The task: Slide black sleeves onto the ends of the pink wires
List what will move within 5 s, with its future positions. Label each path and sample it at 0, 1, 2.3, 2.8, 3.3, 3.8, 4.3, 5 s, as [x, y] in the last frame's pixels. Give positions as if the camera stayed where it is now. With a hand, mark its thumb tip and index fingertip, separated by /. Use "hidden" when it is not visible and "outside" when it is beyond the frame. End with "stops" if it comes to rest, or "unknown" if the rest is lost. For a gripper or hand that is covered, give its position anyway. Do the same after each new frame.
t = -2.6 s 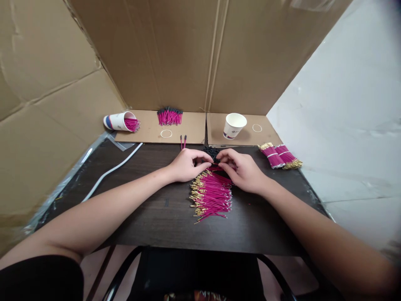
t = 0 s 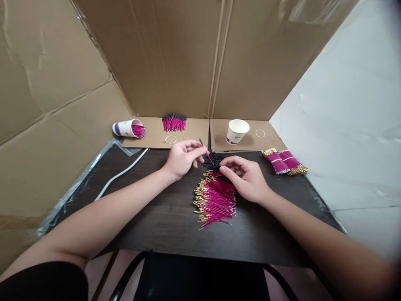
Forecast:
pink wire: [207, 156] [186, 152] [186, 143] hidden hidden hidden hidden hidden
pair of pink wires with black sleeves: hidden [188, 151] [186, 142] [165, 122] [167, 122] hidden hidden hidden
left hand: [208, 150]/[204, 152] [189, 148]/[184, 150] [184, 149]/[184, 151] [165, 121]/[163, 124] [167, 123]/[164, 125] [165, 127]/[163, 129] [197, 149]/[198, 148] [200, 161]/[201, 163]
right hand: [220, 168]/[219, 168] [221, 172]/[220, 173] [220, 174]/[219, 177] [219, 174]/[219, 177] [221, 173]/[220, 176] [225, 182]/[226, 184] [227, 178]/[228, 180] [222, 166]/[221, 169]

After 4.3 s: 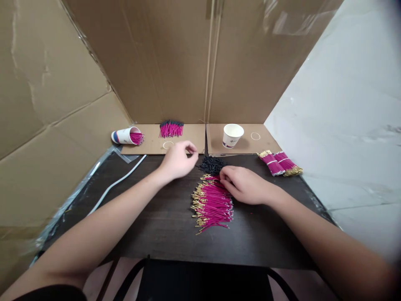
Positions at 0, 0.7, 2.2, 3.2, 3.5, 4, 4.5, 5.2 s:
left hand: [194, 154]/[195, 153] [198, 166]/[199, 167] [208, 167]/[210, 166] [209, 168]/[209, 166] [209, 169]/[210, 167] [210, 170]/[211, 168] stops
right hand: [224, 181]/[225, 184] [219, 170]/[218, 173] [222, 170]/[221, 172] [223, 170]/[222, 172] [223, 171]/[223, 173] [223, 170]/[221, 172] [221, 171]/[219, 173] [220, 171]/[218, 173]

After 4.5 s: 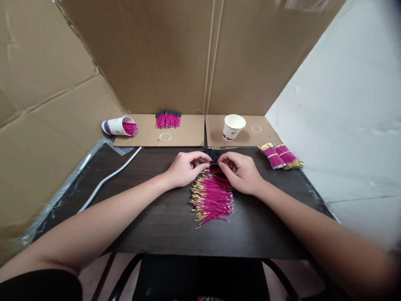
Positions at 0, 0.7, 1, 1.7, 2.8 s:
pink wire: [214, 163] [214, 163] [215, 163] [220, 153] [182, 145]
left hand: [210, 165]/[211, 162] [210, 165]/[211, 162] [210, 165]/[211, 162] [214, 163]/[211, 155] [186, 141]/[181, 141]
right hand: [221, 164]/[219, 166] [220, 164]/[218, 166] [219, 165]/[218, 167] [225, 155]/[226, 157] [219, 161]/[221, 159]

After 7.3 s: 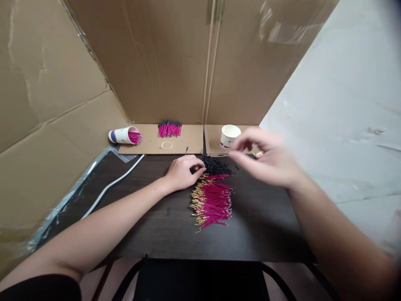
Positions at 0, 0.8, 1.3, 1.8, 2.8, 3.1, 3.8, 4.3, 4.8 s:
right hand: [231, 157]/[230, 156] [223, 176]/[223, 180] [222, 177]/[223, 179] [221, 176]/[223, 179] [225, 177]/[227, 182] [228, 179]/[229, 182] [221, 178]/[224, 183] [222, 180]/[225, 182] [217, 198]/[218, 195]

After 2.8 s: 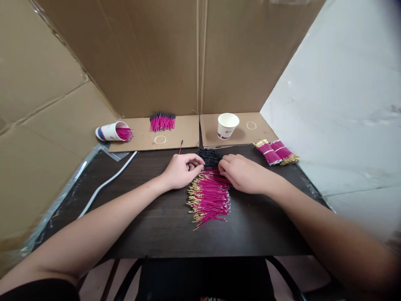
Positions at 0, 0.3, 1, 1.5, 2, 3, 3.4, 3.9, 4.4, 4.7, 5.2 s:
pink wire: hidden hidden hidden hidden hidden [208, 173] [211, 154] [211, 156] stops
left hand: [203, 167]/[204, 166] [203, 167]/[203, 166] [203, 166]/[203, 165] [203, 166]/[203, 166] [203, 166]/[203, 166] [203, 165]/[202, 163] [199, 158]/[199, 157] [201, 159]/[199, 157] [200, 160]/[199, 158] [200, 160]/[199, 158] [202, 163]/[201, 160]
right hand: [223, 171]/[224, 175] [225, 173]/[226, 175] [218, 172]/[221, 177] [219, 174]/[222, 176] [213, 194]/[215, 191] [217, 181]/[217, 184] [222, 153]/[221, 154] [222, 154]/[221, 156] [224, 157]/[220, 160] [224, 159]/[220, 163] [222, 157]/[220, 157]

